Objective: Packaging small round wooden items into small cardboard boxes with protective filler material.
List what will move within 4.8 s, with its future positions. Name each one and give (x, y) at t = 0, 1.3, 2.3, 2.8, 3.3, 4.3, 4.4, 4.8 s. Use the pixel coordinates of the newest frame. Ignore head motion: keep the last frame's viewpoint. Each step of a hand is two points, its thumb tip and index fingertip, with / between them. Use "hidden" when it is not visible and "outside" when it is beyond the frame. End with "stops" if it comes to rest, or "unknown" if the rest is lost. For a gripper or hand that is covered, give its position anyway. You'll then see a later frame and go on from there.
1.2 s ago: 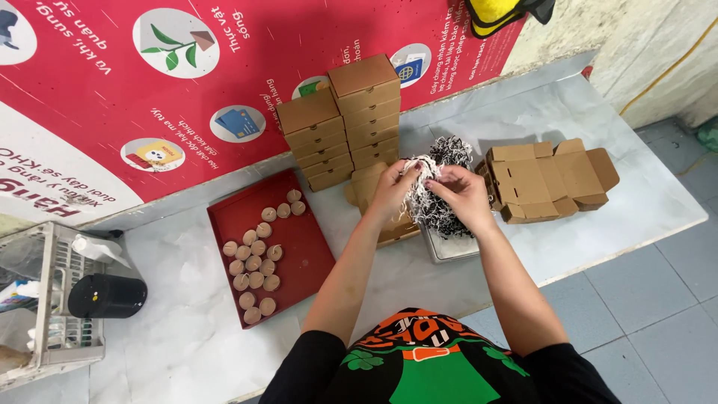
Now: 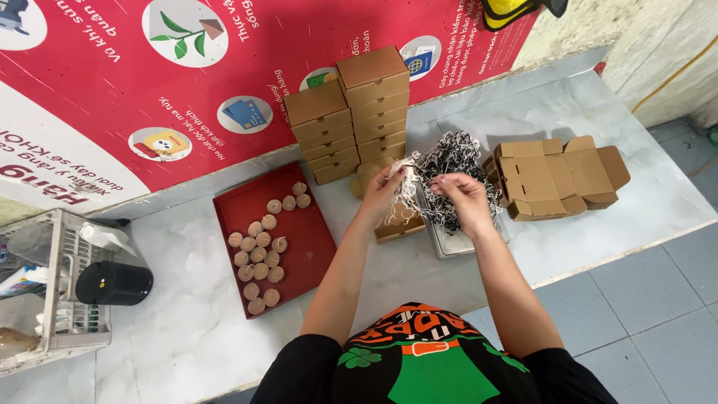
bunch of white shredded paper: (407, 185) (383, 179) (394, 201) (401, 211) (396, 215) stops
left hand: (401, 173)/(407, 168) (368, 162)/(379, 162) (397, 198)/(395, 186) (391, 208)/(387, 203) (391, 209)/(388, 199) (406, 233)/(402, 223) stops
right hand: (443, 180)/(437, 178) (476, 192)/(473, 188) (458, 183)/(460, 173) (411, 199)/(409, 196) (404, 212)/(400, 208) (444, 225)/(437, 189) (450, 230)/(441, 202) (455, 223)/(451, 210)

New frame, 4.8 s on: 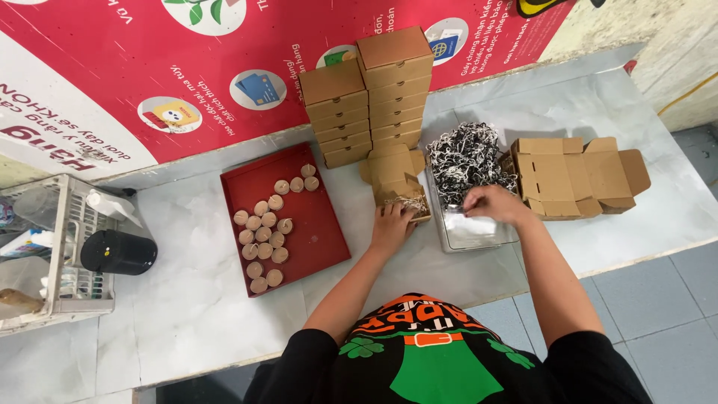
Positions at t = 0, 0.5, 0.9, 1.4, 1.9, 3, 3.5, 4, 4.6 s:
small clear plastic bag: (471, 223) (464, 190) (399, 187) (377, 212) (381, 213) (356, 226) (297, 207) (249, 199) (290, 199)
small round wooden piece: (285, 226) (285, 226) (285, 226) (285, 226) (285, 226) (285, 226) (285, 226) (277, 222) (333, 195)
left hand: (414, 226)/(415, 211) (402, 217)/(399, 197) (388, 205)/(390, 192) (369, 216)/(368, 203) (368, 215)/(369, 215) (352, 230)/(348, 222) (285, 199)/(280, 200) (242, 205)/(240, 202) (284, 209)/(283, 204)
right hand: (467, 220)/(464, 206) (476, 186)/(473, 179) (418, 188)/(418, 188) (396, 210)/(388, 206) (384, 222)/(386, 215) (365, 239)/(365, 228) (325, 231)/(322, 221) (280, 235)/(274, 210) (336, 204)/(332, 182)

